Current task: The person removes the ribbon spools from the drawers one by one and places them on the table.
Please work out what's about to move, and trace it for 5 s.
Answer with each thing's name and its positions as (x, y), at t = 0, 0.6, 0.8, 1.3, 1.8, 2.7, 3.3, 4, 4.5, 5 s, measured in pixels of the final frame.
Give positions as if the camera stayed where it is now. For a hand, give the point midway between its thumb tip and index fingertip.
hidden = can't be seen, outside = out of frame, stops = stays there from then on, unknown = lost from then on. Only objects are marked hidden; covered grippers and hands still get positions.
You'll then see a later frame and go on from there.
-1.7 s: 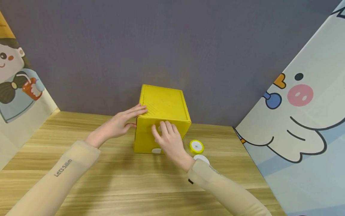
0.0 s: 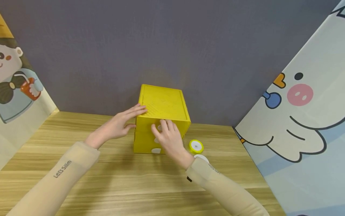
yellow drawer with white handle: (160, 140) (160, 140) (160, 140) (160, 140) (160, 140) (159, 139) (159, 143) (159, 151) (159, 156) (158, 161)
right hand: (158, 127) (157, 129) (158, 131) (156, 139) (155, 141) (155, 141) (154, 146) (155, 159) (155, 168) (155, 176)

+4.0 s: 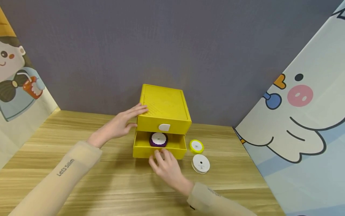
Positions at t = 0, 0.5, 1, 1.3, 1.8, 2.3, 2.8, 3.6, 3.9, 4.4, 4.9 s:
yellow drawer with white handle: (160, 151) (160, 155) (159, 160) (159, 163) stops
purple ribbon spool: (158, 139) (158, 139) (158, 139) (158, 139) (158, 139) (158, 139) (158, 139) (158, 139) (158, 139) (154, 155) (158, 150)
right hand: (156, 158) (156, 167) (156, 175) (154, 180) (154, 182) (160, 176) (160, 158) (153, 158) (151, 161) (153, 162) (155, 154)

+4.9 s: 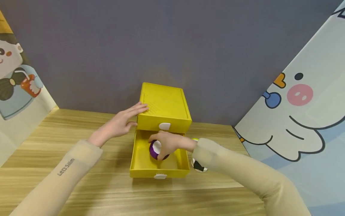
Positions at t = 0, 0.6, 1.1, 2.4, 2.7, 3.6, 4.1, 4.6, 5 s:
purple ribbon spool: (159, 149) (191, 140) (208, 162) (204, 183) stops
right hand: (155, 153) (187, 143) (206, 166) (201, 187) (201, 188) (202, 186) (207, 170) (196, 163) (178, 173)

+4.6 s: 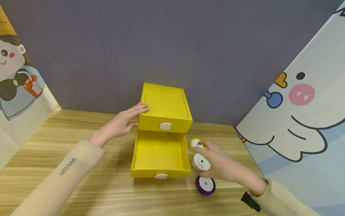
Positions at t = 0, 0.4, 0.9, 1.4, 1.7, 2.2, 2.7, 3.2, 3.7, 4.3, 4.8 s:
yellow drawer with white handle: (161, 163) (161, 163) (161, 163) (161, 162) (161, 163) (161, 160) (162, 152) (161, 146) (161, 142) (161, 140) (161, 139)
right hand: (197, 163) (179, 173) (159, 189) (153, 184) (154, 180) (156, 170) (158, 158) (157, 149) (156, 141) (156, 139) (156, 138)

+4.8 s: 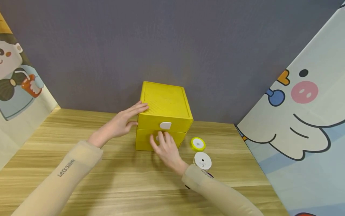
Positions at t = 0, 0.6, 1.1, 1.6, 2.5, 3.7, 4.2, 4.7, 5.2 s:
yellow drawer with white handle: (157, 148) (157, 148) (157, 148) (157, 148) (157, 148) (158, 147) (157, 150) (157, 156) (158, 161)
right hand: (156, 137) (156, 137) (156, 138) (152, 145) (153, 152) (153, 149) (151, 152) (151, 162) (152, 170)

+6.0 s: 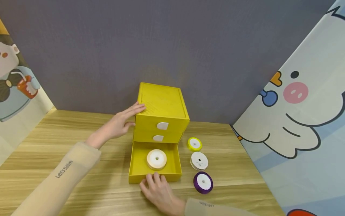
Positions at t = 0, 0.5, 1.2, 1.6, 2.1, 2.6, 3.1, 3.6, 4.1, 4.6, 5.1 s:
right hand: (149, 184) (147, 188) (146, 193) (145, 195) (154, 196) (152, 183) (152, 169) (150, 164) (149, 169) stops

